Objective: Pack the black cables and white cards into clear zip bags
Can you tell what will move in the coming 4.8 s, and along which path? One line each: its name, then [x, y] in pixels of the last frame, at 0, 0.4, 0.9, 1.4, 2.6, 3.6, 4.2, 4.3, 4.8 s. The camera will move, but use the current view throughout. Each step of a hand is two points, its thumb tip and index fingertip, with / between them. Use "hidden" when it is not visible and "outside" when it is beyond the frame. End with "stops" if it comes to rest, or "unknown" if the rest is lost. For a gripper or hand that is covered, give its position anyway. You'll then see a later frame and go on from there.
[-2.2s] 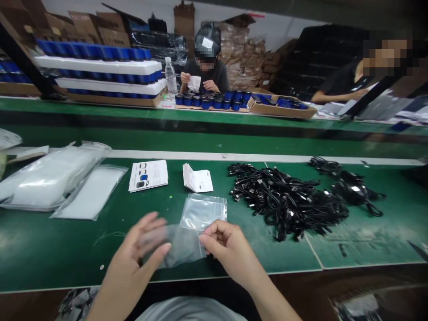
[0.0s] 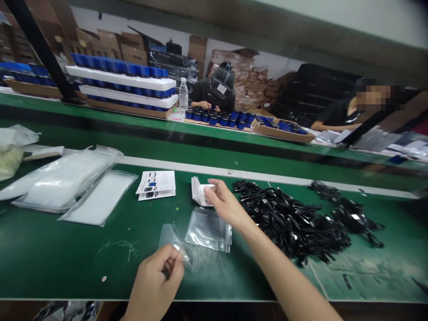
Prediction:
clear zip bag: [174, 244] [173, 242] [172, 241] [170, 219] [180, 224] [185, 248] [184, 242] [184, 241] [180, 243]
white printed card: [208, 193] [206, 193] [211, 190] [180, 267] [199, 261] [183, 244] [184, 238] [184, 238] [180, 240]
bundled black cable: hidden hidden hidden hidden hidden hidden [287, 200] [292, 204] [210, 260]
left hand: [180, 255]/[175, 275] [181, 255]/[174, 276] [179, 250]/[176, 268] [165, 232]/[166, 245] [187, 251]/[189, 257] [200, 269]/[199, 277] [200, 252]/[196, 268] [200, 251]/[196, 268] [195, 252]/[197, 261]
right hand: [203, 191]/[205, 185] [196, 183]/[197, 183] [208, 183]/[206, 183] [189, 266]/[183, 271] [202, 259]/[197, 274] [203, 264]/[196, 262] [277, 197]/[274, 189] [281, 199]/[276, 192] [232, 259]/[233, 258]

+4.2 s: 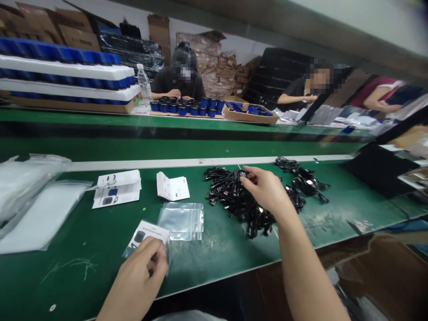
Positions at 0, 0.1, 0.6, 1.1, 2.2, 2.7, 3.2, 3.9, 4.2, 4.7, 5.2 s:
clear zip bag: [148, 243] [147, 243] [144, 245] [139, 244] [146, 290] [163, 273] [165, 271] [167, 273] [163, 269] [169, 267] [170, 271]
white printed card: [147, 240] [147, 240] [143, 243] [137, 240] [143, 294] [161, 281] [164, 277] [165, 280] [161, 277] [167, 284] [169, 283]
bundled black cable: [249, 179] [252, 183] [174, 256] [170, 260] [144, 299] [166, 278] [167, 275] [170, 275] [164, 274] [171, 288] [171, 282]
left hand: [166, 250]/[164, 267] [165, 249]/[163, 267] [160, 250]/[164, 259] [155, 261]/[159, 263] [162, 275]/[158, 236] [155, 254]/[153, 244] [150, 251]/[153, 255] [153, 256]/[153, 262] [151, 250]/[150, 259] [167, 264]/[170, 265] [165, 256]/[170, 258]
right hand: [240, 179]/[239, 172] [242, 180]/[239, 173] [192, 249]/[197, 246] [175, 261]/[183, 261] [166, 279]/[154, 296] [181, 245]/[182, 258] [183, 243]/[182, 256] [180, 247]/[180, 262] [170, 257]/[167, 253] [175, 250]/[172, 263] [181, 248]/[174, 265]

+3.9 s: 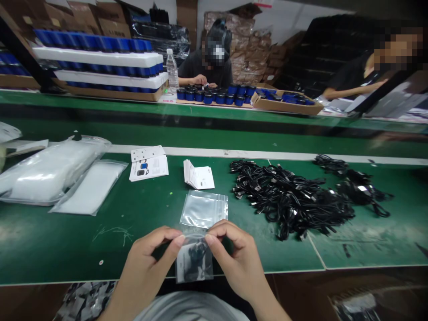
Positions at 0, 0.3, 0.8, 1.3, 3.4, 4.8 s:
bundled black cable: [197, 259] [192, 256] [198, 270] [200, 266] hidden hidden
clear zip bag: hidden hidden hidden hidden [179, 231] [191, 246]
left hand: [182, 238]/[181, 243] [181, 232]/[178, 240] [195, 247]/[196, 249] [194, 240]/[198, 242] [163, 285]/[172, 246] [187, 251]/[196, 242]
right hand: [208, 235]/[208, 248] [199, 242]/[195, 237] [202, 236]/[200, 248] [209, 235]/[202, 251] [199, 248]/[188, 247] [189, 241]/[186, 253]

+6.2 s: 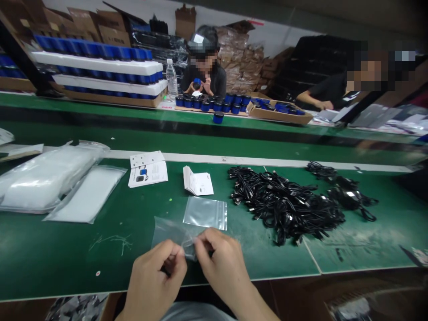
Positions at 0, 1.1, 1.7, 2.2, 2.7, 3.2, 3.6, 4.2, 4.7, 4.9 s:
clear zip bag: [175, 237] [168, 226] [146, 212] [146, 209] [170, 220] [174, 234] [174, 238] [173, 238] stops
white printed card: hidden [201, 179] [166, 263] [179, 257] [186, 236] [171, 230] [170, 236] [170, 235] [167, 234] [167, 233]
bundled black cable: hidden hidden hidden hidden hidden hidden [249, 188] [240, 195] [197, 246] [194, 250]
left hand: [180, 248]/[177, 267] [171, 238]/[171, 253] [144, 227]/[145, 235] [145, 226]/[145, 235] [180, 245]/[181, 253] [186, 262]/[190, 267] [189, 246]/[188, 259] [188, 244]/[187, 258] [187, 247]/[189, 253] [187, 254]/[191, 257]
right hand: [200, 239]/[200, 251] [201, 173]/[202, 181] [175, 256]/[182, 238] [180, 260]/[178, 276] [192, 246]/[192, 265] [186, 245]/[184, 238] [237, 186]/[242, 185] [235, 196]/[240, 197] [203, 249]/[203, 258] [200, 249]/[194, 256]

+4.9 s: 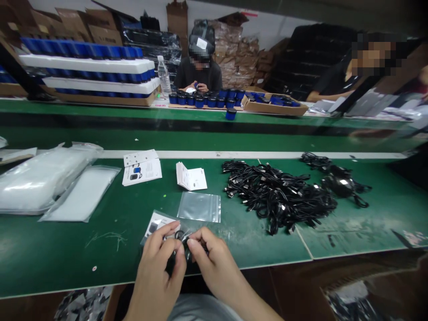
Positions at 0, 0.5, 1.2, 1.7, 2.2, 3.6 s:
clear zip bag: [163, 231] [160, 229] [174, 235] [174, 253] [178, 254] [183, 253]
white printed card: [159, 227] [157, 226] [171, 233] [171, 254] [177, 258] [183, 263]
bundled black cable: [185, 243] [187, 241] [176, 234] [172, 256] [176, 256] hidden
left hand: [179, 247]/[183, 249] [175, 250]/[179, 256] [181, 259]/[187, 264] [183, 265]/[180, 237] [180, 242]/[182, 237] [174, 247]/[181, 257]
right hand: [192, 241]/[186, 248] [187, 250]/[181, 240] [192, 238]/[187, 250] [189, 249]/[182, 261] [197, 243]/[192, 251] [181, 254]/[183, 268]

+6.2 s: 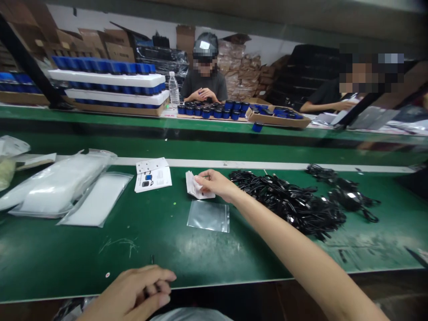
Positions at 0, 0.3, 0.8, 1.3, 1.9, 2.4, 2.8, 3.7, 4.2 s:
clear zip bag: [209, 217] [209, 219] [199, 229] [197, 227] [196, 228] [183, 235] [186, 233] [184, 235] [178, 220]
white printed card: hidden hidden hidden hidden hidden hidden hidden [203, 187] [207, 206]
right hand: [196, 180]/[199, 182] [222, 219]/[220, 214] [211, 234]/[215, 240] [203, 236]/[202, 247] [206, 242]/[203, 254] [208, 251]/[200, 255] [211, 232]/[209, 242] [189, 177]/[196, 178] [212, 203]/[217, 214]

